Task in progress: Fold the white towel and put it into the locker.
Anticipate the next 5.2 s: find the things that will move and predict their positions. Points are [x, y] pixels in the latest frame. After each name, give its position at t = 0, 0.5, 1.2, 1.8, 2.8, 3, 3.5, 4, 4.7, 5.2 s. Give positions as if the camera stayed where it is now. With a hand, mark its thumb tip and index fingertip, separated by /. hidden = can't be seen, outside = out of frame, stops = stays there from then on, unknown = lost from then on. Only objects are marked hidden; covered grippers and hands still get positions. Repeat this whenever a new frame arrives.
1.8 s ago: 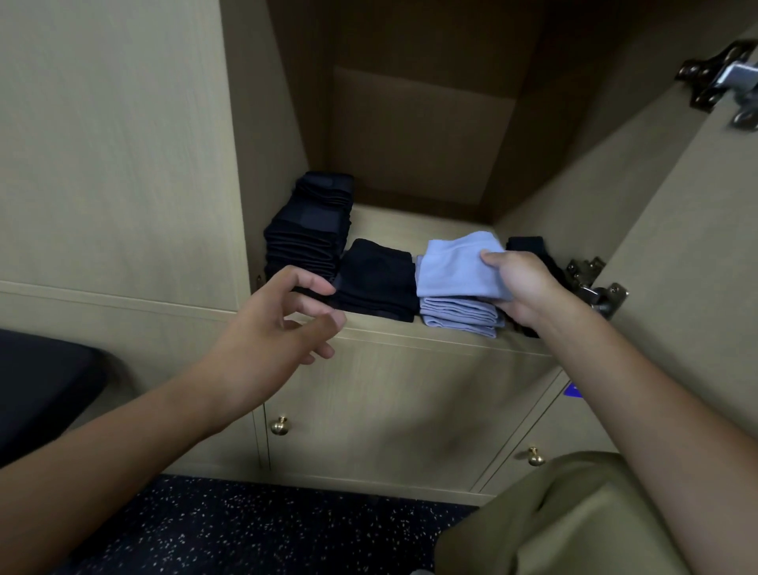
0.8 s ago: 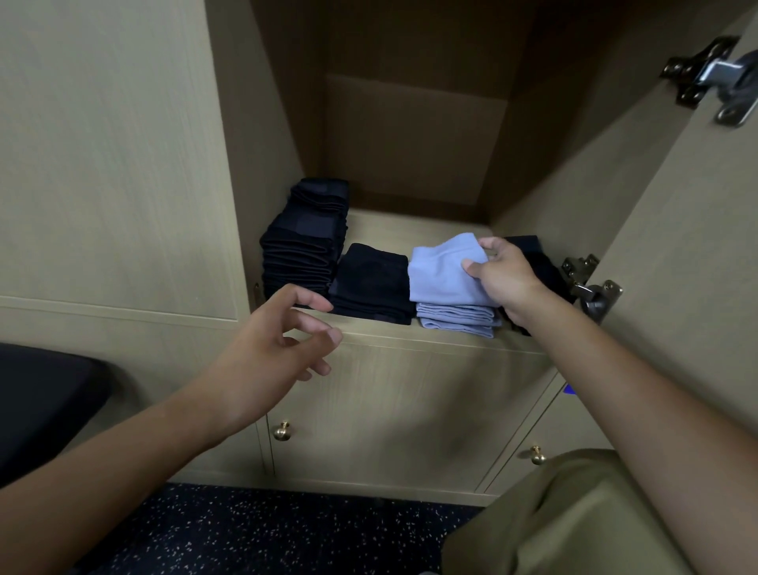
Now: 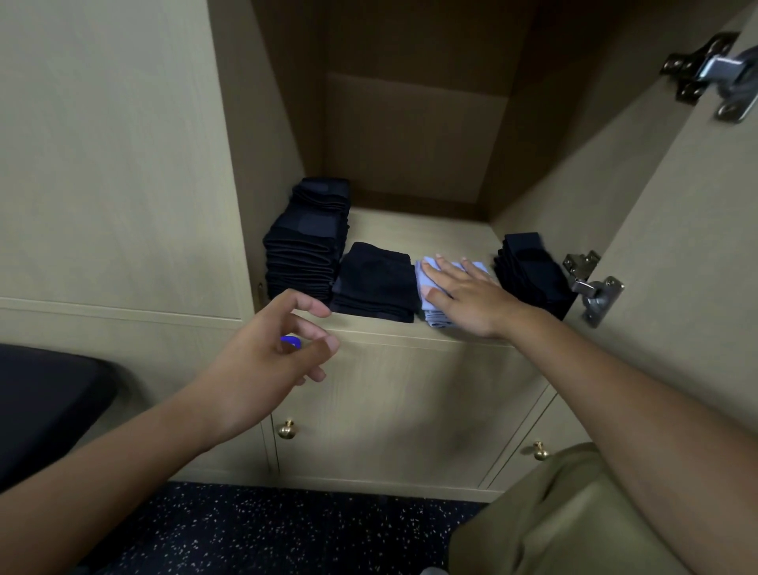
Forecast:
white cloth sleeve: hidden outside outside outside outside outside [112, 344] [225, 374] [201, 448] [208, 413]
black velcro wrist wrap: hidden hidden hidden outside outside outside outside [63, 279] [195, 340] [299, 294]
left hand: [336, 339]/[330, 314] [266, 343]/[267, 328] outside outside outside outside outside outside [167, 317]/[185, 334] [211, 316]/[216, 328]
right hand: [429, 286]/[425, 261] [422, 250]/[420, 237] [79, 351]/[80, 348] outside outside outside [49, 252]/[49, 270] [176, 270]/[181, 260] [212, 313]/[214, 312] [306, 259]/[343, 289]

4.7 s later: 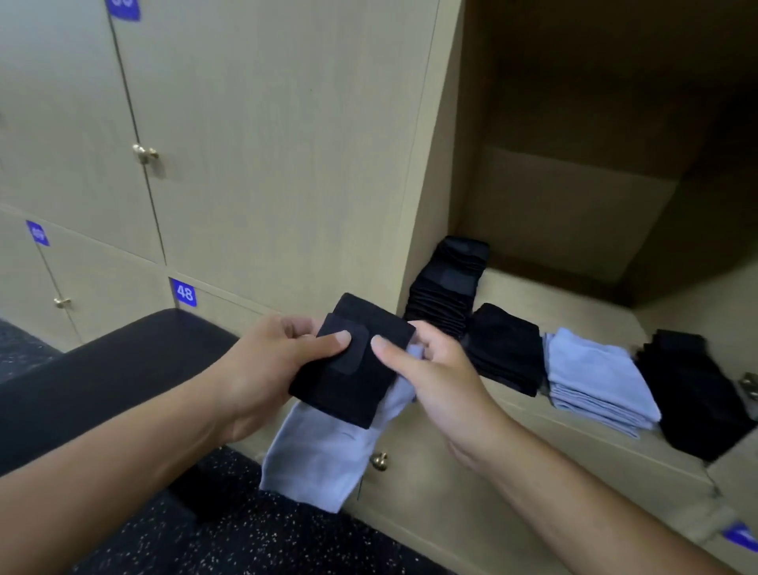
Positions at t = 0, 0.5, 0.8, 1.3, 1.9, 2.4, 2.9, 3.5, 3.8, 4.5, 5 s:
white cloth sleeve: [326, 451] [338, 419] [360, 411] [354, 417] [350, 412] [348, 382] [359, 353] [361, 363] [346, 370] [335, 391] [361, 335]
black velcro wrist wrap: [353, 359] [440, 341] [490, 300] [456, 266] [449, 271] stops
left hand: [346, 337]/[348, 353] [373, 344]/[372, 354] [395, 360]/[389, 348] [381, 360]/[378, 354] [375, 357]/[373, 352] [354, 328]/[353, 324] [362, 358]/[354, 342] [315, 376]/[305, 363] [325, 355]/[312, 342] [308, 299]/[326, 328] [324, 311]/[339, 334]
right hand: [378, 342]/[376, 341] [456, 314]/[484, 349] [518, 281]/[503, 291] [475, 269]/[477, 256] [464, 265]/[486, 264] [389, 306]/[397, 313] [406, 302]/[406, 309] [419, 320]/[419, 339] [368, 352]/[376, 371] [345, 363]/[340, 366] [394, 341]/[376, 324]

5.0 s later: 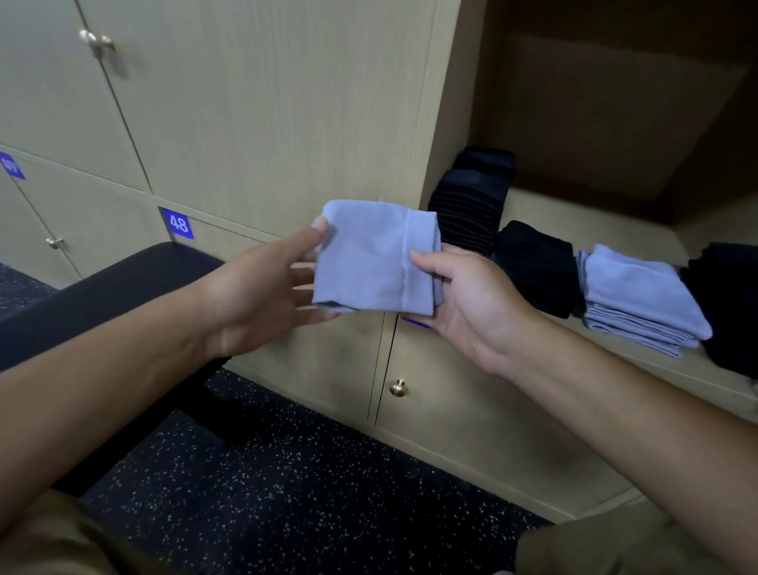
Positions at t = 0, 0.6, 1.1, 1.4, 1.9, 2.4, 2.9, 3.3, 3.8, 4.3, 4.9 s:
white cloth sleeve: [375, 257] [369, 271] [362, 280] [384, 309] [434, 273] [569, 248] [678, 260] [660, 265] [640, 263] stops
left hand: [332, 227]/[350, 257] [336, 240]/[335, 260] [348, 257]/[329, 257] [375, 267]/[359, 261] [388, 249]/[381, 275] [466, 263]/[464, 273] [482, 316]/[489, 321] [482, 329]/[487, 335] [479, 332]/[490, 342] [465, 329]/[470, 336] [267, 293]/[266, 299]
right hand: [414, 260]/[392, 244] [408, 256]/[408, 251] [394, 280]/[405, 267] [407, 275]/[400, 269] [454, 256]/[489, 253] [561, 256]/[546, 225] [669, 246]/[665, 234] [649, 256]/[650, 248] [642, 241]/[656, 233] [606, 239]/[615, 230] [393, 231]/[416, 256]

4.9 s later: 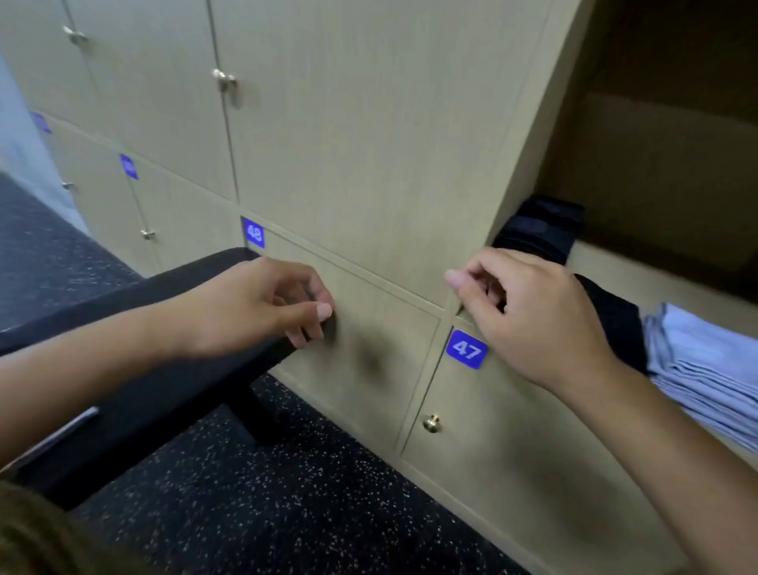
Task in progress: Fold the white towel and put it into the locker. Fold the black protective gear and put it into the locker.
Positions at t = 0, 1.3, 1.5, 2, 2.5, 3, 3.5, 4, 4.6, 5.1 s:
crumpled white cloth sleeve: [59, 433] [59, 433] [49, 418] [39, 425] [137, 303] [216, 221] [226, 279] [208, 293] stops
black knee sleeve with grey ring: hidden hidden hidden hidden [75, 367] [202, 293] [188, 314] [151, 299] [171, 279] [172, 255]
black folded wrap: hidden hidden hidden outside [80, 257] [167, 182] [160, 239] [102, 192] [103, 175] [85, 176]
black strap brace: hidden hidden hidden hidden outside [136, 370] [258, 554] stops
left hand: [328, 310]/[325, 315] [37, 417]/[12, 339] [43, 426]/[24, 361] [37, 404]/[13, 378] [133, 278]/[98, 266] [206, 200]/[179, 197] [189, 244]/[173, 250] [110, 189]/[108, 188] [102, 158]/[109, 170] [90, 167]/[94, 177]
right hand: [455, 270]/[473, 296] [133, 390]/[145, 353] [134, 392]/[148, 353] [142, 391]/[155, 352] [211, 334]/[222, 307] [286, 298]/[297, 289] [276, 309]/[288, 295] [249, 297]/[270, 271] [177, 299]/[195, 267] [200, 255]/[206, 265]

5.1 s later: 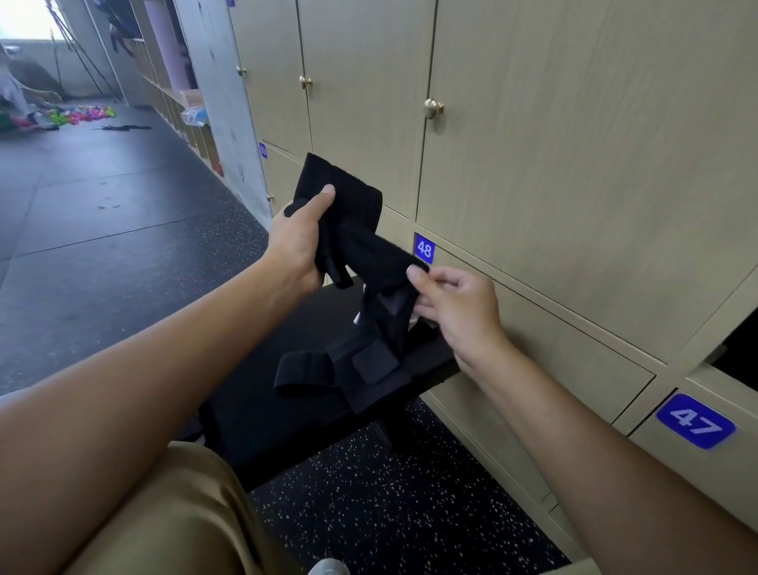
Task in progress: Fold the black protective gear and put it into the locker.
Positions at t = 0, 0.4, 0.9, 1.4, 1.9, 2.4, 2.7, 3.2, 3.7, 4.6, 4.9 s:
black knee sleeve with grey ring: [385, 270] [456, 245] [463, 284] [492, 329] [545, 363] [596, 413] [600, 400] [636, 385] [686, 358] [740, 351] outside
black folded wrap: [343, 202] [332, 225] [363, 306] hidden hidden hidden hidden [385, 314] stops
left hand: [339, 192]/[336, 200] [329, 216]/[321, 224] [347, 303]/[327, 284] [446, 338]/[451, 272] [552, 274]/[519, 300] [614, 333]/[588, 329] [593, 300]/[593, 311] [618, 340]/[630, 314] [677, 285]/[654, 278] [715, 211]/[755, 271] outside
right hand: [410, 273]/[413, 282] [485, 217]/[476, 229] [487, 255]/[478, 267] [522, 290]/[507, 302] [600, 336]/[572, 337] [643, 395]/[624, 381] [676, 410]/[653, 400] [741, 383]/[700, 357] outside outside outside

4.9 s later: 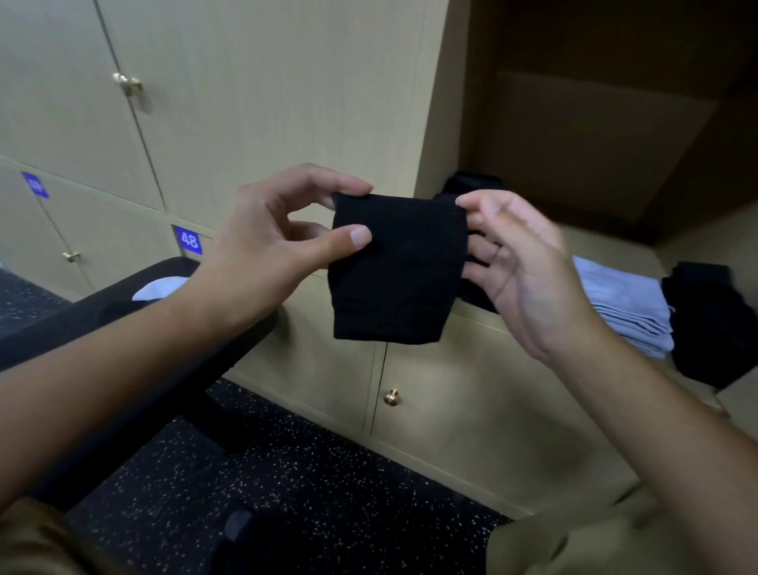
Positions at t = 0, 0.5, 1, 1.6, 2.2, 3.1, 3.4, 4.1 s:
black knee sleeve with grey ring: [394, 268] [428, 293] [461, 317] [529, 257] [512, 266] [495, 270] [495, 270] hidden
left hand: [364, 231]/[367, 195] [420, 250]/[435, 257] [463, 298]/[458, 289] [496, 274]/[500, 262] [503, 296]/[497, 260] [405, 329]/[404, 298] [369, 348]/[371, 321] [271, 461]/[271, 443]
right hand: [482, 203]/[454, 210] [459, 274]/[460, 257] [474, 306]/[490, 286] [588, 246]/[584, 239] [531, 267]/[543, 242] [498, 272]/[490, 260] [497, 269]/[491, 251] [345, 443]/[337, 421]

